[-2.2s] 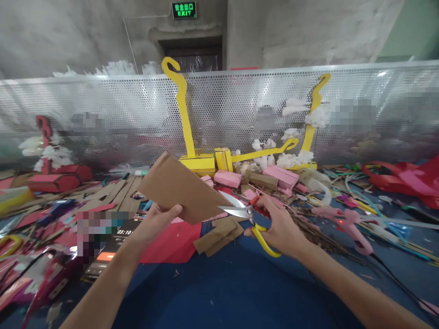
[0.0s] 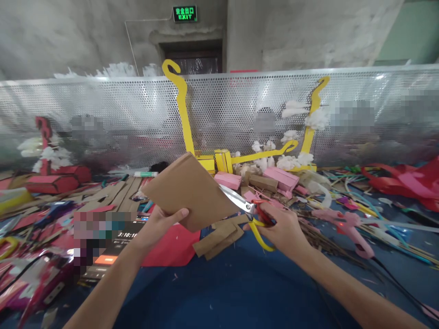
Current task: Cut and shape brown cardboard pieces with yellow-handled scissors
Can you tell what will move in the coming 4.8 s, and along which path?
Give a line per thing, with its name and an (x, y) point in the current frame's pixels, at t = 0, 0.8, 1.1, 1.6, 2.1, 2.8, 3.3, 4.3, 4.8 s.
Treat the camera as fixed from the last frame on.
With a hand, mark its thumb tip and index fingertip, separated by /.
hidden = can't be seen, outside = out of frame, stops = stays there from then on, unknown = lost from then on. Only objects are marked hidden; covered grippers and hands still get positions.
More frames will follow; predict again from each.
brown cardboard sheet: (189, 193) (200, 206) (201, 206) (203, 208) (204, 221) (188, 221) (180, 215) (216, 253) (220, 239)
scissors with yellow and red handles: (251, 212) (249, 222) (249, 224) (251, 221) (250, 212) (246, 218) (242, 229) (248, 208) (256, 206)
left hand: (186, 210)/(186, 196) (194, 217)/(193, 203) (194, 218)/(196, 205) (193, 214)/(194, 201) (190, 207)/(193, 204) (171, 195)/(171, 201) (155, 197)/(150, 208) (213, 222)/(209, 203) (207, 214)/(199, 201)
right hand: (249, 222)/(263, 223) (243, 232)/(255, 226) (239, 237)/(255, 232) (241, 230)/(251, 229) (244, 222)/(251, 216) (247, 231)/(255, 225) (247, 247)/(252, 232) (238, 228)/(235, 224) (244, 218)/(242, 214)

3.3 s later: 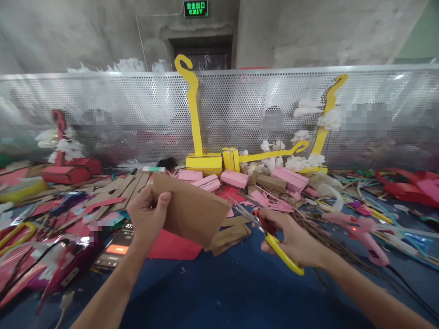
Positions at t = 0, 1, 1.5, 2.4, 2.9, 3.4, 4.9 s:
brown cardboard sheet: (190, 210) (225, 250) (229, 236) (232, 224) (231, 204) (188, 228) hidden
scissors with yellow and red handles: (261, 227) (263, 208) (273, 206) (276, 202) (285, 200) (257, 210) (257, 212)
brown cardboard strip: (222, 237) (222, 237) (222, 237) (222, 237) (222, 237) (222, 237) (208, 229)
left hand: (166, 191)/(161, 202) (223, 219)/(218, 200) (216, 210)/(207, 198) (219, 215)/(218, 200) (209, 206)/(207, 197) (186, 187)/(189, 194) unknown
right hand: (257, 246)/(261, 232) (249, 227)/(244, 223) (253, 216)/(251, 213) (258, 211)/(263, 216) (266, 201)/(266, 206) (259, 222)/(265, 218) (239, 229)/(232, 225)

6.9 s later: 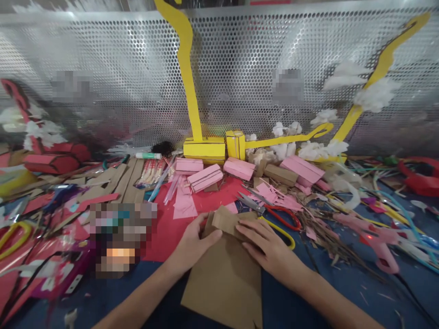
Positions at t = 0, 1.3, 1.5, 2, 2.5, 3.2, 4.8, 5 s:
brown cardboard sheet: (224, 277) (227, 269) (227, 267) (225, 278) (225, 282) (225, 281) (226, 268) (226, 268)
brown cardboard strip: (232, 224) (232, 233) (232, 233) (228, 228) (227, 224) (226, 226) (230, 224) (230, 224)
left hand: (223, 231)/(219, 217) (222, 239)/(216, 224) (223, 239)/(217, 214) (223, 234)/(218, 217) (221, 231)/(218, 220) (219, 235)/(216, 220) (226, 189)/(230, 177) (223, 186)/(228, 174)
right hand: (247, 242)/(236, 228) (247, 244)/(237, 227) (246, 242)/(237, 227) (243, 240)/(234, 225) (243, 240)/(234, 224) (243, 241)/(234, 226) (219, 178)/(204, 171) (219, 172)/(209, 164)

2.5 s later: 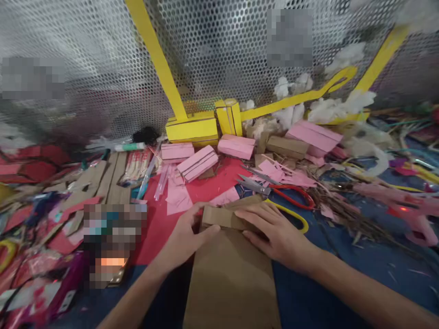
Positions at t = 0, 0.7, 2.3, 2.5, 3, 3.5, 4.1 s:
brown cardboard sheet: (231, 279) (231, 277) (231, 263) stops
left hand: (220, 226)/(216, 211) (218, 230)/(214, 212) (221, 175)/(225, 159) (218, 172)/(222, 156) (228, 157)/(230, 140) (230, 183)/(229, 168) (215, 206)/(211, 190)
right hand: (247, 231)/(236, 215) (247, 232)/(235, 217) (209, 164)/(190, 157) (209, 155)/(196, 147) (212, 151)/(202, 133) (206, 179)/(198, 166) (214, 207)/(198, 197)

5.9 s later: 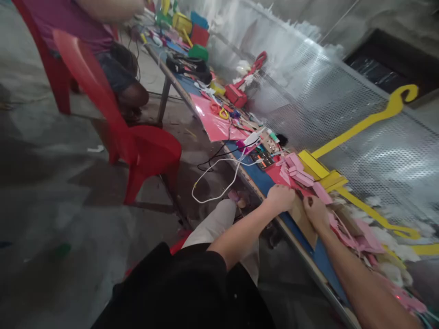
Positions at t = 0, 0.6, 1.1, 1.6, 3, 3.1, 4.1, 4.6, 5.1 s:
brown cardboard strip: hidden hidden (300, 194) (312, 194) (309, 197) (309, 198) (312, 197) (316, 196) (326, 195)
left hand: (294, 202)/(291, 195) (288, 186)/(295, 188) (293, 189)/(295, 190) (304, 187)/(304, 188) (303, 195)/(303, 195) (303, 196)/(304, 195) (304, 193)/(306, 191) (307, 190)/(306, 188) (303, 202)/(294, 193)
right hand: (301, 197)/(304, 194) (300, 197)/(304, 194) (299, 197)/(302, 194) (303, 196)/(307, 193) (305, 201)/(307, 198) (305, 201)/(307, 198) (309, 201)/(312, 197) (313, 200)/(316, 196) (322, 201)/(326, 199)

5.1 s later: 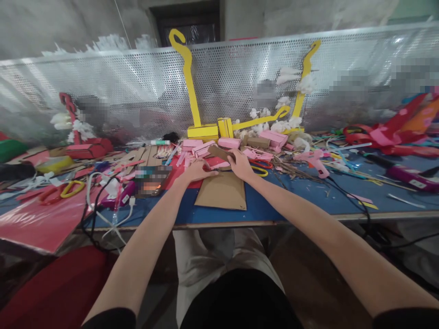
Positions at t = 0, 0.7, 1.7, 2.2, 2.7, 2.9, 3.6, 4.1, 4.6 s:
brown cardboard sheet: (222, 190) (222, 190) (216, 178) (217, 177) (222, 160) (222, 158) (224, 166) (223, 168) (222, 160)
brown cardboard strip: (219, 153) (224, 149) (229, 145) (223, 151) (239, 136) (247, 128) (217, 156) (215, 150) (211, 145)
left hand: (217, 173)/(209, 171) (216, 173)/(210, 173) (205, 160)/(197, 162) (205, 155)/(201, 158) (212, 162)/(213, 157) (214, 163)/(214, 153) (216, 167)/(215, 156) (218, 157)/(217, 153) (214, 148)/(213, 150)
right hand: (226, 157)/(226, 151) (229, 154)/(230, 149) (232, 149)/(233, 146) (229, 152)/(227, 150) unknown

